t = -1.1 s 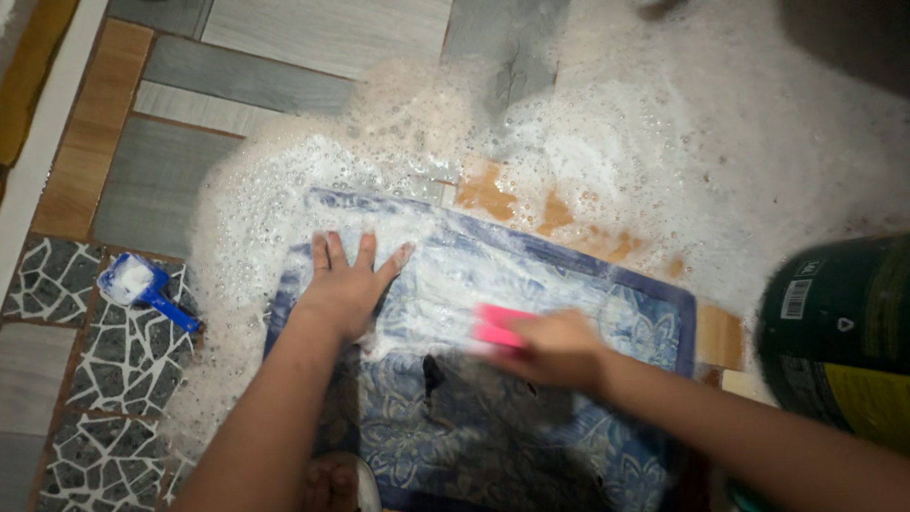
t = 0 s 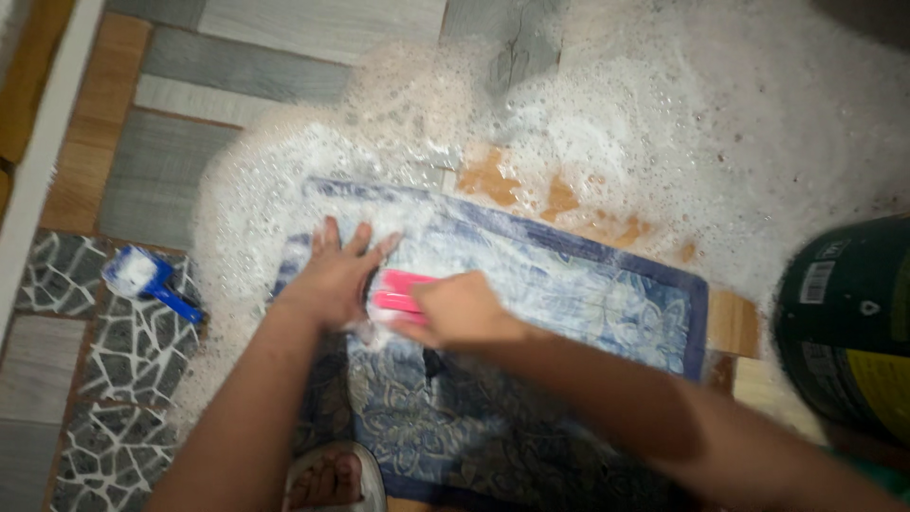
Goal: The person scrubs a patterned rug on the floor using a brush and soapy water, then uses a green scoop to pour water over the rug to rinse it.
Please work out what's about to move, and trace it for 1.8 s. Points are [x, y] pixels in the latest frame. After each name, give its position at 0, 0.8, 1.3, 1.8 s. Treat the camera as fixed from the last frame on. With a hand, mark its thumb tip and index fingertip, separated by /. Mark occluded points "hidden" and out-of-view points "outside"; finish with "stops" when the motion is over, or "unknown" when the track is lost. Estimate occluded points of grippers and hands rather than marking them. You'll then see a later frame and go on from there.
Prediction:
pink scrub brush: [405, 296] [553, 336] [494, 284] [434, 243]
right hand: [399, 336]/[431, 319] [516, 363]/[519, 337] [479, 313]/[494, 282] [428, 276]/[462, 260]

